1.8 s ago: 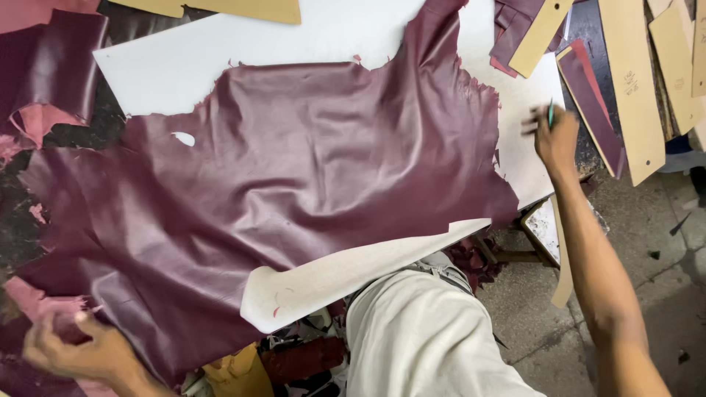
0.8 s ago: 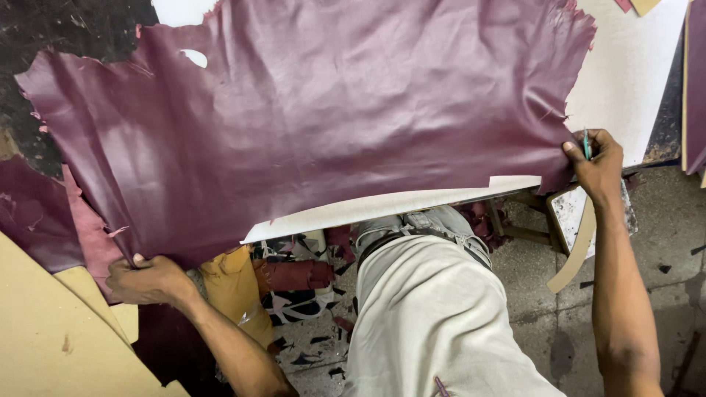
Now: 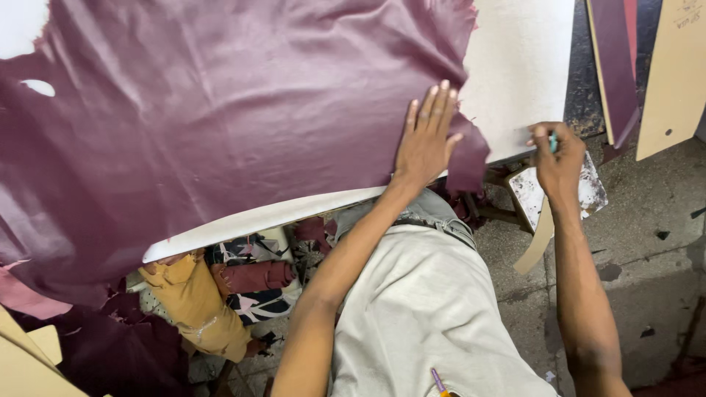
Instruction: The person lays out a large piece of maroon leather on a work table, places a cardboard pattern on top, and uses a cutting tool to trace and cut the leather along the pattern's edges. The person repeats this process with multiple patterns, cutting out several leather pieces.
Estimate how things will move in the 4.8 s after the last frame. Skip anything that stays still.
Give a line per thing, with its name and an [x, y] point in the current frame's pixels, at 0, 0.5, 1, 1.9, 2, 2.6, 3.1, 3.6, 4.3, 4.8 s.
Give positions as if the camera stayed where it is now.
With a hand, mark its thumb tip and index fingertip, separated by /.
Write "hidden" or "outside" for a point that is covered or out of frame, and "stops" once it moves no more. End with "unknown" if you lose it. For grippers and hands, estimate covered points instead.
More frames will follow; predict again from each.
large maroon leather hide: [232, 110] [179, 131] [179, 131] [179, 131] [179, 131] [179, 131] [179, 131] [179, 131] [179, 131] [219, 122]
teal cutting knife: [553, 141] [682, 169] [685, 147] hidden hidden [532, 91] [535, 130] [526, 130] [499, 24] [522, 120]
long wide cardboard pattern with handwriting: [677, 61] [677, 61] [662, 64] [523, 43] [510, 41] [385, 131] [387, 140] [381, 144] [270, 10] [259, 21]
left hand: [463, 133]/[451, 90] [520, 320]/[584, 314] [655, 354]/[703, 345] [234, 194]/[185, 186] [245, 192]/[194, 183] [259, 198]/[216, 184] [243, 206]/[223, 188] [236, 210]/[221, 191] [60, 125]/[18, 96] [103, 246]/[75, 256]
right hand: [539, 123]/[529, 132] outside/[704, 137] [685, 107]/[681, 102] [591, 126]/[589, 125] [582, 118]/[579, 117] [504, 89]/[510, 95] [503, 126]/[508, 125] [496, 128]/[502, 127] outside [486, 117]/[506, 122]

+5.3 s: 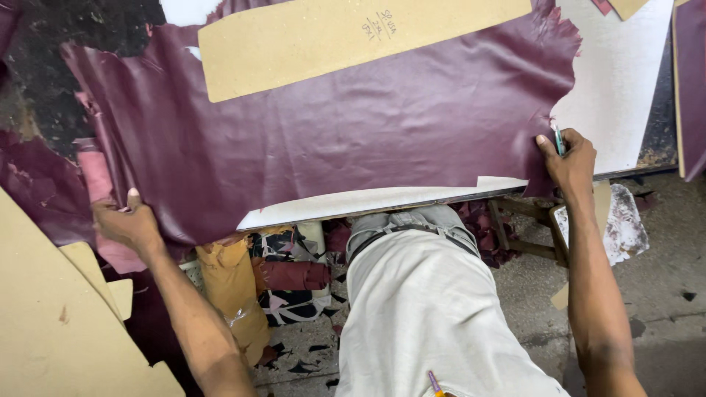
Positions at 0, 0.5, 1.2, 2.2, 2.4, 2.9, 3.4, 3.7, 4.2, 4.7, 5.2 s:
large maroon leather hide: [331, 121] [351, 175] [344, 170] stops
teal cutting knife: [558, 140] [579, 212] [558, 116] hidden hidden [673, 185] [629, 165] [574, 106] [584, 108] [558, 129] [568, 116]
long wide cardboard pattern with handwriting: [362, 35] [362, 35] [383, 132] outside outside [523, 86] [466, 123] [404, 108] [408, 111] [396, 114] [377, 125]
left hand: [133, 190]/[115, 198] [159, 250]/[150, 250] [272, 174]/[251, 153] [592, 122]/[571, 79] [585, 132]/[577, 89] [292, 145]/[260, 127] [266, 168]/[234, 152] [296, 160]/[274, 141] [306, 164]/[284, 149] [303, 168]/[272, 154] [279, 180]/[250, 163]
right hand: [541, 135]/[555, 148] [566, 198]/[571, 215] [522, 121]/[542, 117] outside outside [682, 153]/[670, 153] [610, 134]/[606, 140] [545, 80]/[543, 86] [559, 84]/[555, 87] [558, 124]/[549, 118] [551, 109]/[555, 97]

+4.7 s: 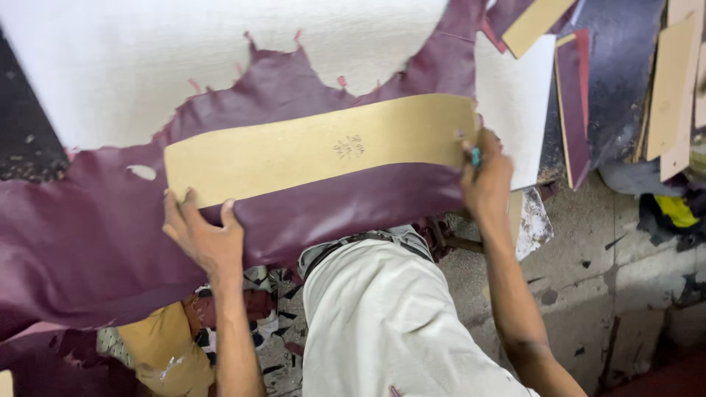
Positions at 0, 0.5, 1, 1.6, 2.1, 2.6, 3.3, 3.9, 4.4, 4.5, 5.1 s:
large maroon leather hide: [270, 221] [270, 221] [284, 218] [271, 225] [265, 219] [265, 222] [289, 209] [284, 214] [284, 214] [276, 216] [275, 217]
teal cutting knife: [475, 157] [483, 141] [463, 133] [471, 144] [459, 145] [469, 139] [457, 144] [480, 137] [486, 137] [483, 138] [482, 133]
long wide cardboard pattern with handwriting: [325, 146] [308, 153] [323, 145] [329, 150] [329, 150] [329, 150] [331, 140] [353, 144] [353, 144] [353, 144] [342, 136]
left hand: [230, 205]/[190, 193] [203, 218]/[164, 203] [428, 132]/[426, 102] [435, 122]/[441, 93] [434, 123]/[440, 94] [437, 121]/[441, 90] [205, 150]/[157, 131] [167, 143]/[152, 155] [160, 138]/[142, 152] [151, 146]/[132, 148] [208, 206]/[200, 198]
right hand: [475, 152]/[467, 146] [469, 135]/[471, 123] [447, 134]/[467, 127] [460, 140]/[467, 143] [442, 151]/[449, 141] [450, 145]/[456, 146] [444, 149]/[447, 134] [458, 146]/[480, 132] [463, 151]/[481, 132] [458, 150]/[480, 131] [454, 139]/[479, 126]

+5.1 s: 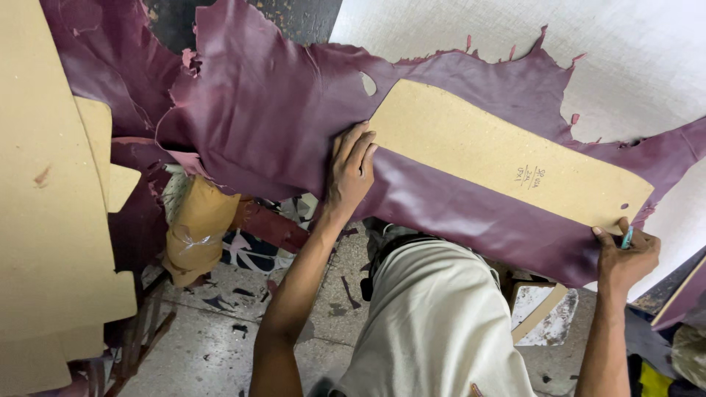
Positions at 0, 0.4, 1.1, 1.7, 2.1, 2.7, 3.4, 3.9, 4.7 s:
teal cutting knife: [627, 237] [626, 235] [568, 325] [533, 349] [670, 278] [453, 151] [429, 87] [441, 78] [537, 153]
long wide cardboard pattern with handwriting: [510, 160] [510, 157] [499, 163] [499, 168] [469, 151] [509, 165] stops
left hand: [373, 146]/[372, 135] [378, 145]/[370, 129] [407, 152]/[354, 98] [382, 146]/[332, 89] [381, 149]/[331, 97] [465, 158]/[414, 106] [485, 180]/[448, 136] [483, 180]/[443, 121] [468, 188]/[421, 126]
right hand: [593, 224]/[627, 229] [589, 227]/[620, 218] [547, 306]/[548, 298] [526, 329]/[525, 304] [668, 281]/[659, 270] [464, 163]/[449, 140] [406, 139]/[385, 133] [453, 88]/[445, 71] [478, 142]/[476, 110]

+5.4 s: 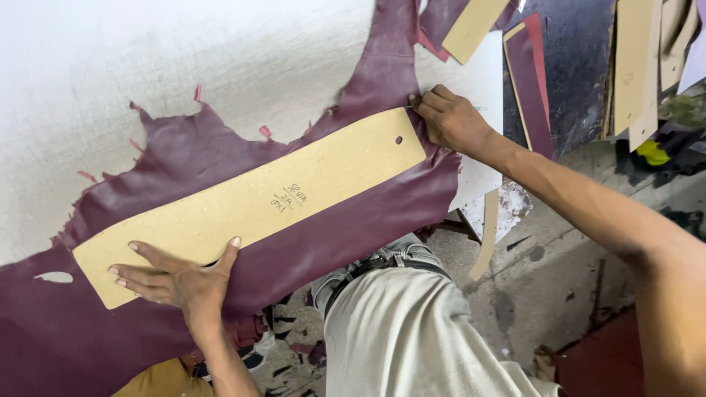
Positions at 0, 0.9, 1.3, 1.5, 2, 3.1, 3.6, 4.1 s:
teal cutting knife: [477, 109] [491, 142] [496, 155] [527, 149] [468, 75] [229, 258] [377, 188] [489, 133]
left hand: [235, 247]/[129, 251] [386, 169]/[374, 126] [396, 164]/[368, 126] [399, 161]/[368, 124] [282, 222]/[238, 205] [205, 195]/[200, 202] [186, 207]/[159, 194] [189, 261]/[133, 263]
right hand: [428, 118]/[412, 101] [401, 150]/[399, 137] [457, 170]/[441, 155] [476, 153]/[461, 137] [475, 82]/[472, 73] [195, 285]/[154, 275] [346, 220]/[313, 203] [446, 159]/[425, 145]

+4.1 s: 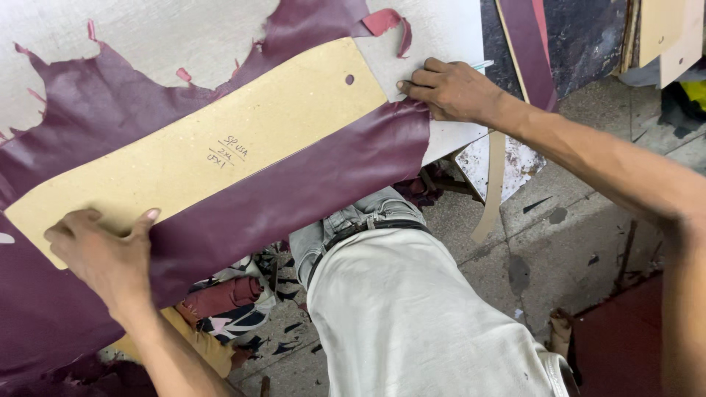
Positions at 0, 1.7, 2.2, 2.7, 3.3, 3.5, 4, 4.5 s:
teal cutting knife: [480, 66] hidden hidden [407, 44] [230, 115] [271, 129] [253, 200] outside
long wide cardboard pattern with handwriting: [210, 149] hidden outside hidden hidden hidden hidden hidden
long maroon leather panel with pink underside: hidden [228, 108] [228, 108] [232, 111] [176, 151] [191, 152] [179, 179] outside
left hand: [155, 221]/[96, 222] outside outside unknown

